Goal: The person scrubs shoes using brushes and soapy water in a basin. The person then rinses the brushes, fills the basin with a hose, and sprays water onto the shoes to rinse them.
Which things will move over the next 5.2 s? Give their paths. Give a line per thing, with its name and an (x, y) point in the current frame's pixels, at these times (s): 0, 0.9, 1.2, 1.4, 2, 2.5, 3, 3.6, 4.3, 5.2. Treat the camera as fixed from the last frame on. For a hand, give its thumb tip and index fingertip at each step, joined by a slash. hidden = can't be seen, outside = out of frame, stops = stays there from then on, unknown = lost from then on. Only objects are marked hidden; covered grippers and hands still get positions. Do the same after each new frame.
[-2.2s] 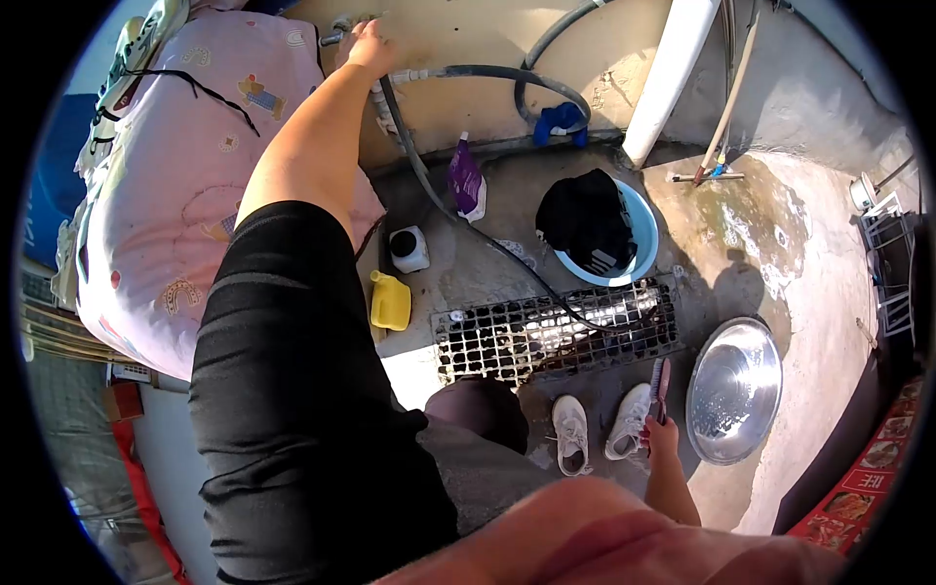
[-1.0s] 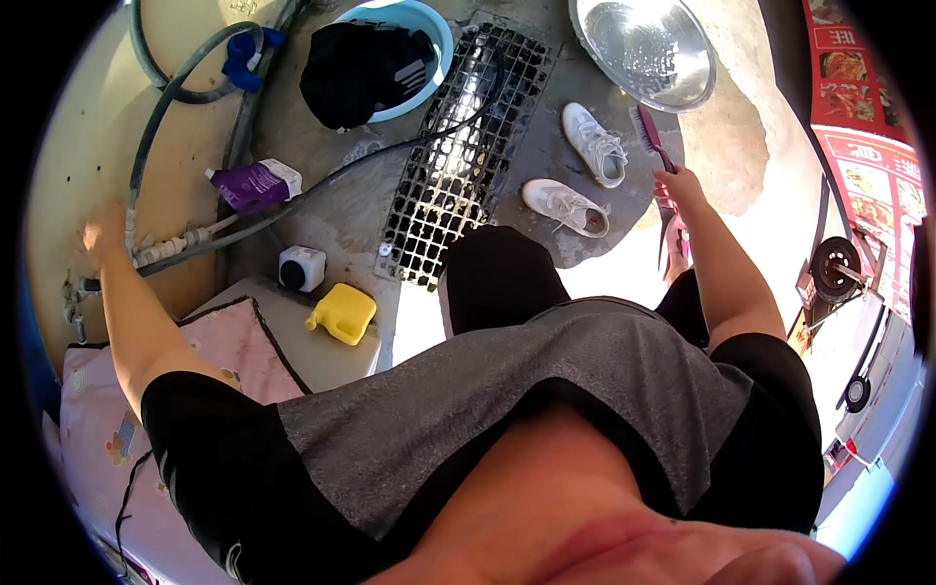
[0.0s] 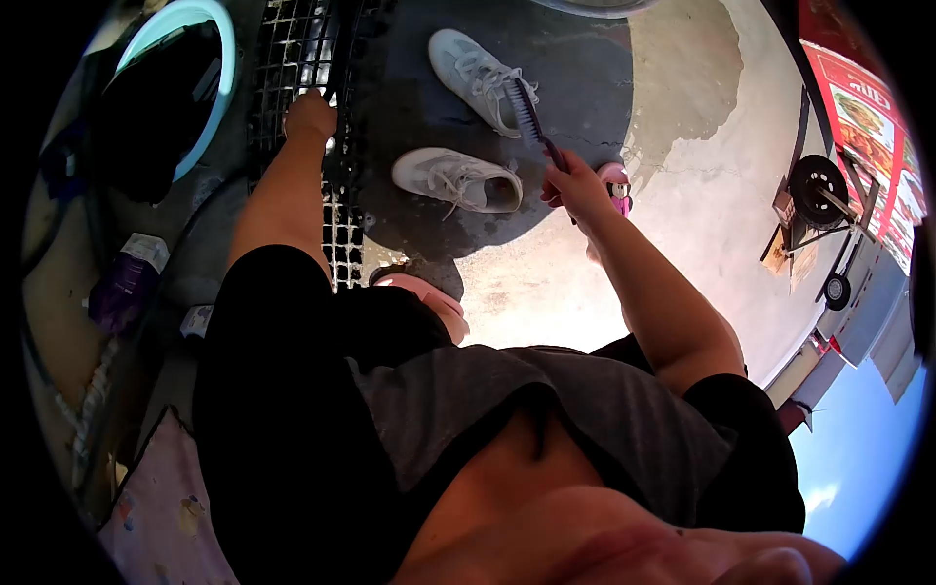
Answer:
maroon-handled scrub brush: (535, 129) (461, 66) (450, 70) (422, 43) (453, 34) (518, 170) (572, 212) (573, 30) outside (626, 73)
black rubber hose: (219, 190) (288, 303) (279, 356) (313, 372) (326, 428) (366, 400) (369, 439) (283, 340) (331, 395) (294, 362)
left hand: (323, 108)/(314, 97) (441, 285)/(438, 269) (499, 326)/(485, 314) (541, 338)/(523, 318) (515, 352)/(488, 341) (421, 232)/(421, 198) (372, 44)/(422, 59) (522, 131)/(540, 127) (645, 171)/(599, 135) unknown
right hand: (543, 168)/(541, 162) (457, 98)/(453, 100) (458, 91)/(456, 95) (425, 69)/(436, 75) (422, 78)/(386, 105) (538, 240)/(542, 230) (589, 294)/(590, 285) (565, 124)/(561, 124) (575, 51)/(556, 26) (627, 84)/(627, 95)

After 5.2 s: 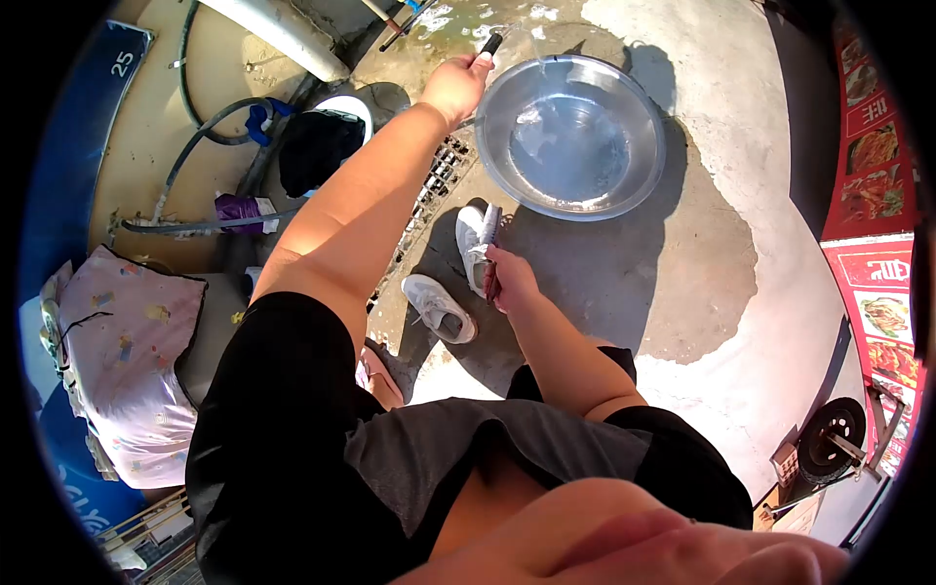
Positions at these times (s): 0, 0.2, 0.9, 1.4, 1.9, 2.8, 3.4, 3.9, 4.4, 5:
maroon-handled scrub brush: (490, 241) (465, 231) (466, 219) (480, 219) (482, 218) (557, 213) (621, 197) (616, 215) (580, 89) (548, 94)
black rubber hose: (278, 216) (242, 231) (232, 215) (228, 221) (234, 219) (261, 218) (331, 226) (313, 240) (304, 250) (300, 260)
round stainless steel basin: (570, 137) (570, 137) (570, 137) (570, 137) (570, 137) (570, 137) (570, 137) (569, 144) (532, 112) (526, 124)
left hand: (487, 60)/(487, 70) (505, 42)/(510, 52) (509, 24)/(506, 33) (513, 24)/(507, 29) (522, 32)/(516, 33) (562, 73)/(563, 78) (535, 194)/(545, 188) (509, 200)/(517, 194) (472, 204)/(475, 202) (425, 233)/(428, 230)
right hand: (488, 248)/(488, 256) (463, 245)/(464, 250) (456, 237)/(461, 239) (468, 235)/(471, 237) (470, 235)/(472, 237) (537, 218)/(537, 223) (608, 199)/(605, 198) (609, 211)/(607, 210) (554, 112)/(562, 106) (540, 95)/(547, 84)

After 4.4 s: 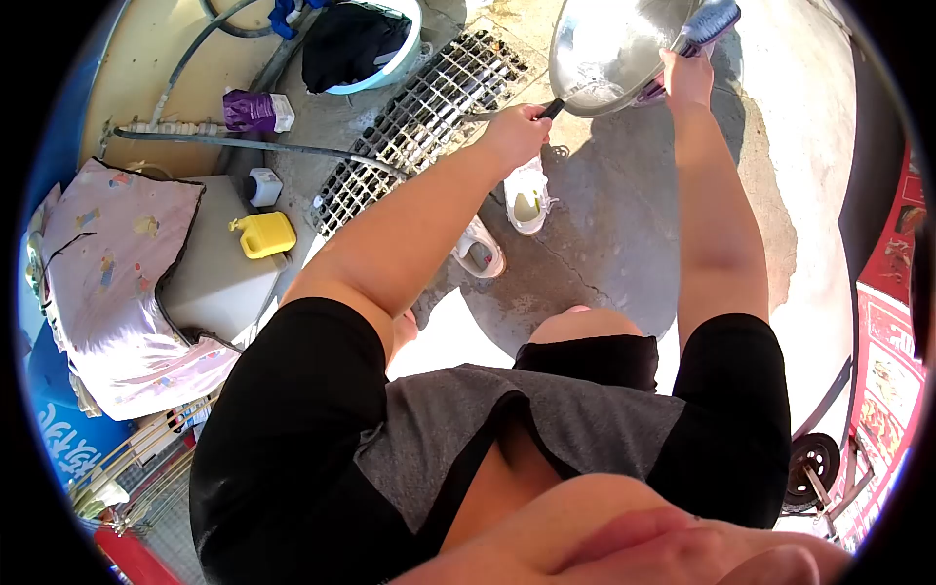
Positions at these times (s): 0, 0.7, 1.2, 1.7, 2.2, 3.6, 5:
maroon-handled scrub brush: (696, 38) (659, 31) (737, 153) (552, 176) (480, 173) (518, 211) (503, 153)
black rubber hose: (322, 151) (315, 163) (333, 162) (346, 179) stops
round stainless steel basin: (622, 44) (608, 55) (683, 95) (658, 104) stops
white lace-up sneaker: (526, 190) (526, 190) (526, 190) (526, 190) (514, 170) (496, 177) (498, 180)
left hand: (547, 126)/(549, 124) (477, 148)/(480, 146) (494, 221)/(493, 216) (513, 222)/(509, 215) (505, 211)/(501, 204) (496, 190)/(490, 189) (498, 191)/(492, 187)
right hand: (661, 52)/(669, 48) (649, 28)/(659, 20) (716, 144)/(722, 152) (562, 197)/(572, 192) (500, 189)/(505, 183) (520, 220)/(518, 200) (512, 177)/(510, 160)

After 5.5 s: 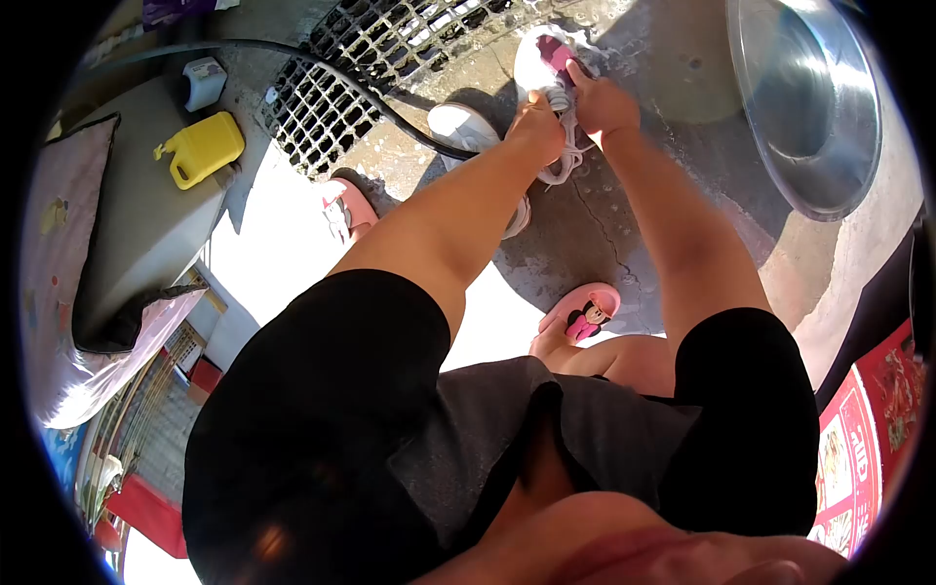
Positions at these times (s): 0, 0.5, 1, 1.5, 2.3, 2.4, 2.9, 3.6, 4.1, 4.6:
maroon-handled scrub brush: (562, 61) (567, 62) (579, 55) (593, 137) (627, 132) (639, 166) (608, 166) (575, 57) (536, 35) (529, 37)
black rubber hose: (322, 63) (333, 48) (336, 55) (347, 69) (339, 65) (337, 62) (334, 60) (338, 57) (318, 49) (324, 52)
white lace-up sneaker: (548, 99) (557, 103) (580, 128) (609, 166) (575, 116) (571, 114) (567, 108) (565, 115) stops
left hand: (553, 129)/(530, 100) (548, 150)/(540, 115) (555, 146)/(552, 121) (560, 170)/(549, 151) (593, 102)/(566, 114) (579, 103)/(559, 111) (555, 108)/(548, 107) (565, 111)/(550, 115) (545, 116)/(539, 117) (554, 110)/(547, 108)
right hand: (582, 93)/(573, 70) (603, 90)/(582, 64) (602, 91)/(602, 69) (589, 170)/(610, 156) (623, 144)/(620, 133) (639, 176)/(642, 155) (612, 180)/(608, 152) (581, 88)/(586, 63) (555, 63)/(553, 42) (557, 66)/(542, 41)

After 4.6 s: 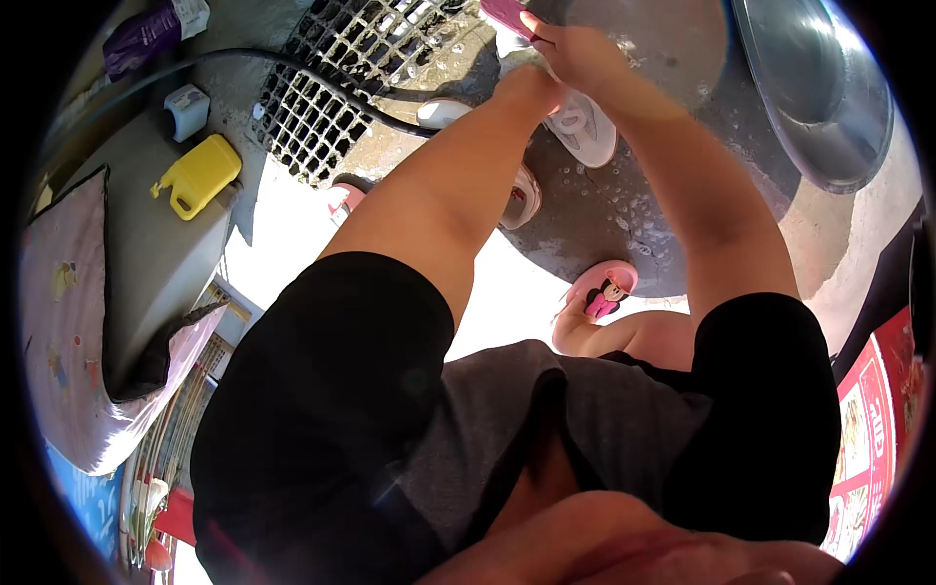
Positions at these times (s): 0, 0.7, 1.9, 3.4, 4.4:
maroon-handled scrub brush: (513, 19) (550, 51) (600, 99) (583, 88) (585, 34)
white lace-up sneaker: (565, 102) (567, 93) (580, 91) (581, 42) (575, 69)
left hand: (551, 91)/(543, 87) (547, 98)/(543, 91) (522, 124)/(495, 67) (549, 109)/(539, 83) (549, 105)/(525, 80)
right hand: (547, 46)/(528, 21) (595, 79)/(566, 50) (591, 109)/(606, 117) (589, 109)/(582, 86) (577, 66)/(605, 47)

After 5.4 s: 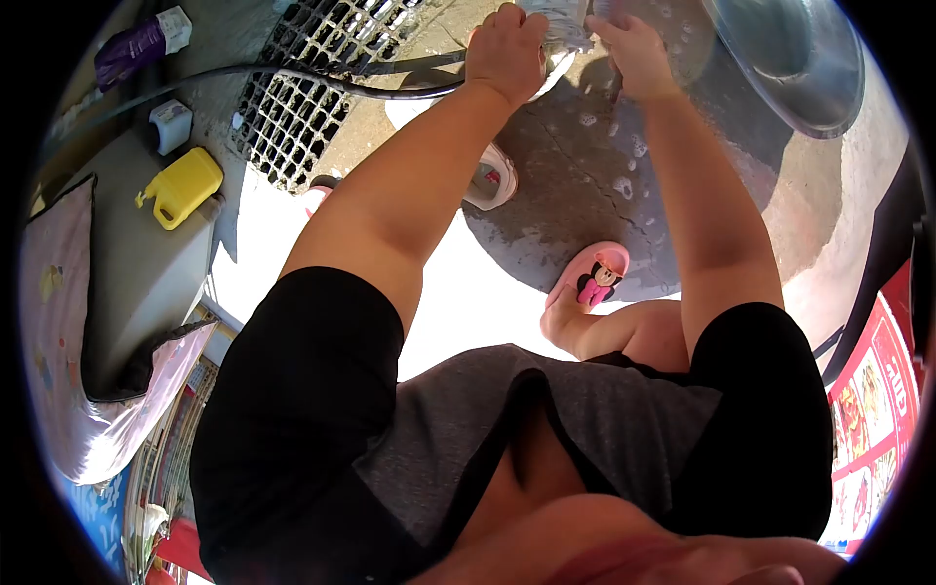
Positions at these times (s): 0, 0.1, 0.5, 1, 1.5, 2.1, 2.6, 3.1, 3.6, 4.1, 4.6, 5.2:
maroon-handled scrub brush: (594, 22) (583, 38) (584, 23) (579, 22) (542, 24) (572, 39) (598, 56) (592, 26) (605, 33) (618, 40) (591, 62) (566, 56)
white lace-up sneaker: (556, 37) (556, 36) (554, 46) (547, 46) (543, 48) (545, 43) (555, 46) (551, 42) (555, 54) (557, 51) (547, 36) (538, 21)
left hand: (540, 33)/(537, 33) (548, 44)/(547, 36) (544, 50)/(546, 43) (537, 13)/(535, 4) (528, 64)/(532, 47) (516, 50)/(516, 46) (544, 29)/(543, 20) (542, 28)/(542, 32) (550, 30)/(553, 35) (548, 46)/(532, 30) (559, 53)/(516, 25) (520, 20)/(504, 25)
right hand: (588, 22)/(595, 27) (565, 53)/(587, 50) (565, 42)/(586, 35) (567, 41)/(582, 36) (561, 44)/(565, 29) (578, 61)/(574, 45) (588, 41)/(585, 37) (590, 54)/(597, 28) (584, 20)/outside (617, 28)/(634, 12) (582, 80)/(588, 57) (563, 68)/(567, 43)

